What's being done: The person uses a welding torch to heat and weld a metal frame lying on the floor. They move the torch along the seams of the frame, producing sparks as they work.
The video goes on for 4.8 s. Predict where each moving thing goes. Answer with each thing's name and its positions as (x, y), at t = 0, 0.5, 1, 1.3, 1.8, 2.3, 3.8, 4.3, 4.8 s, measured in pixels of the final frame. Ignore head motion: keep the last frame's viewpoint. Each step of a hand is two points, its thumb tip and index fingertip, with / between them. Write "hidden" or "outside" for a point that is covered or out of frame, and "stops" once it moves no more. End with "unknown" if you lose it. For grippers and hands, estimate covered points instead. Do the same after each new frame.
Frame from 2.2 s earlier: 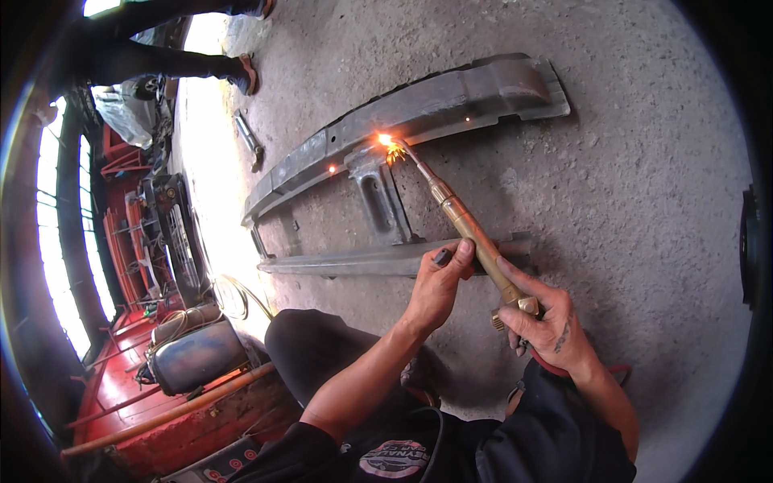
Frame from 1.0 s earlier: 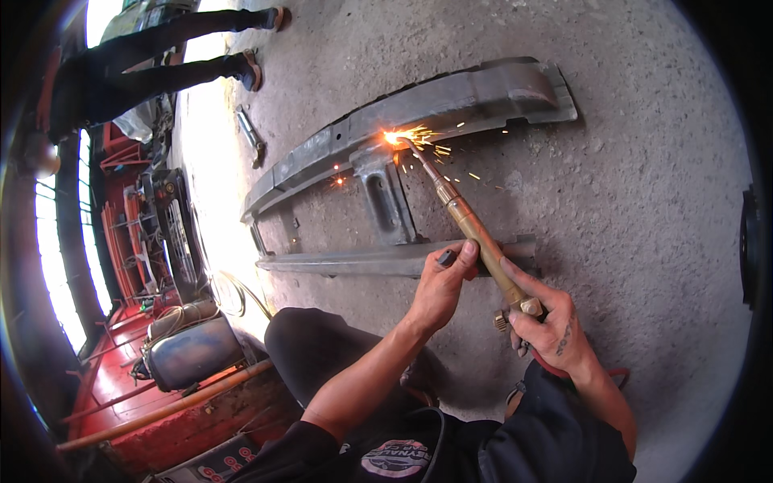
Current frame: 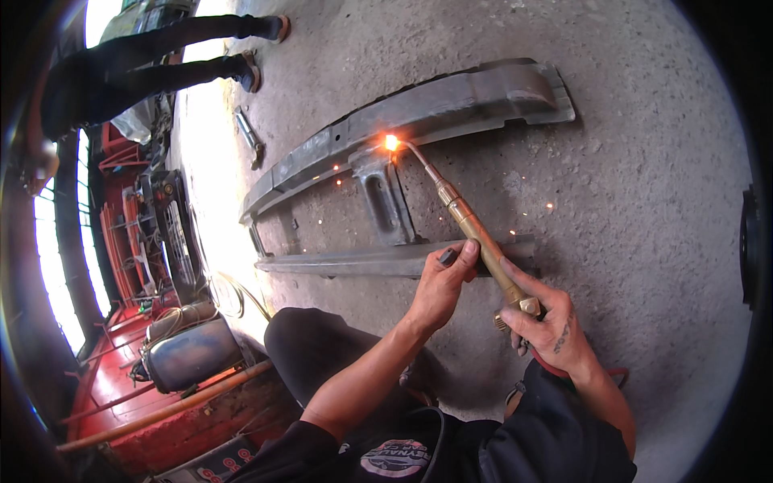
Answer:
brass welding torch: (477, 233) (476, 232) (476, 231) (477, 232) (490, 223) (485, 222) (483, 227) stops
left hand: (471, 242)/(489, 252) (469, 241)/(488, 250) (470, 241)/(489, 249) (469, 240)/(490, 249) (487, 235)/(503, 244) (486, 239)/(499, 249) (484, 241)/(502, 251) (481, 241)/(496, 251) (475, 245)/(493, 252)
right hand: (507, 317)/(502, 264) (517, 317)/(503, 262) (509, 316)/(503, 264) (518, 316)/(503, 261) (530, 305)/(519, 252) (529, 305)/(517, 249) (520, 315)/(513, 257) stops

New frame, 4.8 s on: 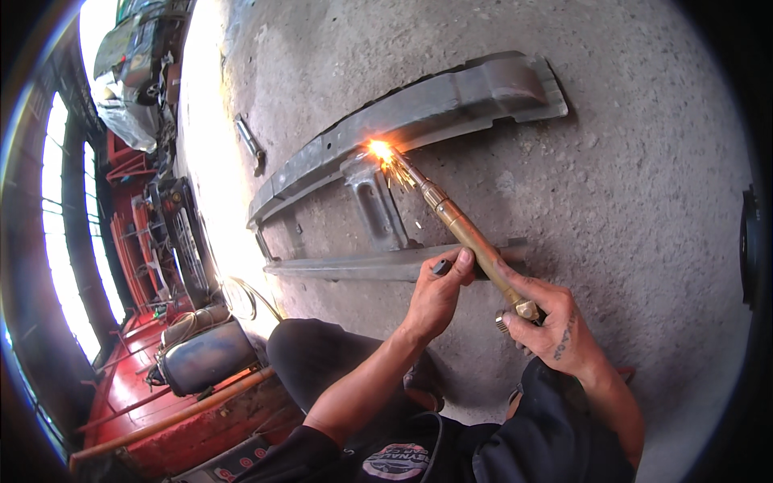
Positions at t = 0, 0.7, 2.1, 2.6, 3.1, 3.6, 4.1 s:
brass welding torch: (470, 237) (471, 234) (471, 235) (475, 228) (476, 152) (368, 226) (360, 250)
orange lighter: (441, 268) (445, 266) (444, 267) (453, 267) (443, 301) (373, 247) (371, 238)
left hand: (467, 250)/(488, 255) (470, 251)/(491, 256) (470, 249)/(491, 256) (479, 250)/(497, 254) (461, 290)/(500, 291) (351, 234)/(415, 257) (361, 215)/(397, 241)
right hand: (507, 323)/(498, 263) (509, 320)/(498, 263) (506, 321)/(499, 263) (520, 314)/(517, 258) (576, 269)/(560, 176) (349, 366)/(431, 251) (312, 349)/(385, 278)

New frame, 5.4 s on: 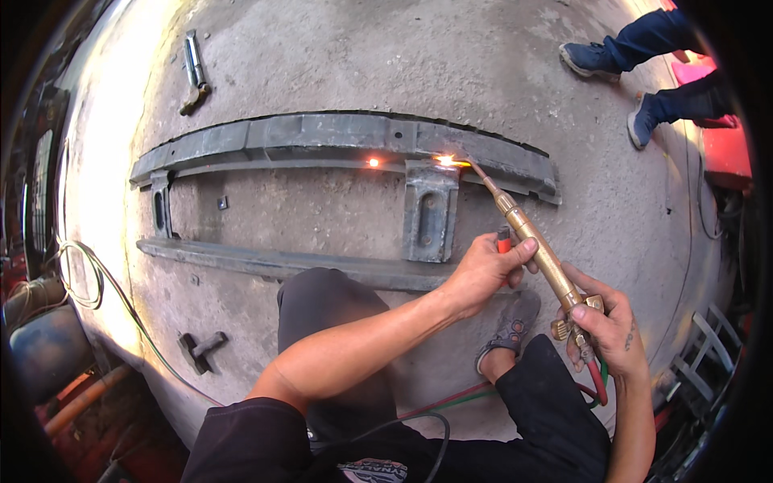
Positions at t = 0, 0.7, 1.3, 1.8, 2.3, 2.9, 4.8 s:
orange lighter: (504, 244) (506, 243) (510, 243) (512, 244) (514, 243) (511, 244) (524, 256)
left hand: (534, 237)/(536, 256) (538, 237)/(539, 258) (540, 238)/(541, 257) (542, 238)/(544, 258) (544, 237)/(546, 257) (543, 241)/(544, 257) (557, 258)/(557, 268)
right hand: (573, 310)/(565, 274) (568, 320)/(565, 268) (569, 318)/(568, 267) (571, 316)/(569, 266) (582, 305)/(573, 265) (583, 298)/(572, 264) (587, 301)/(574, 268)

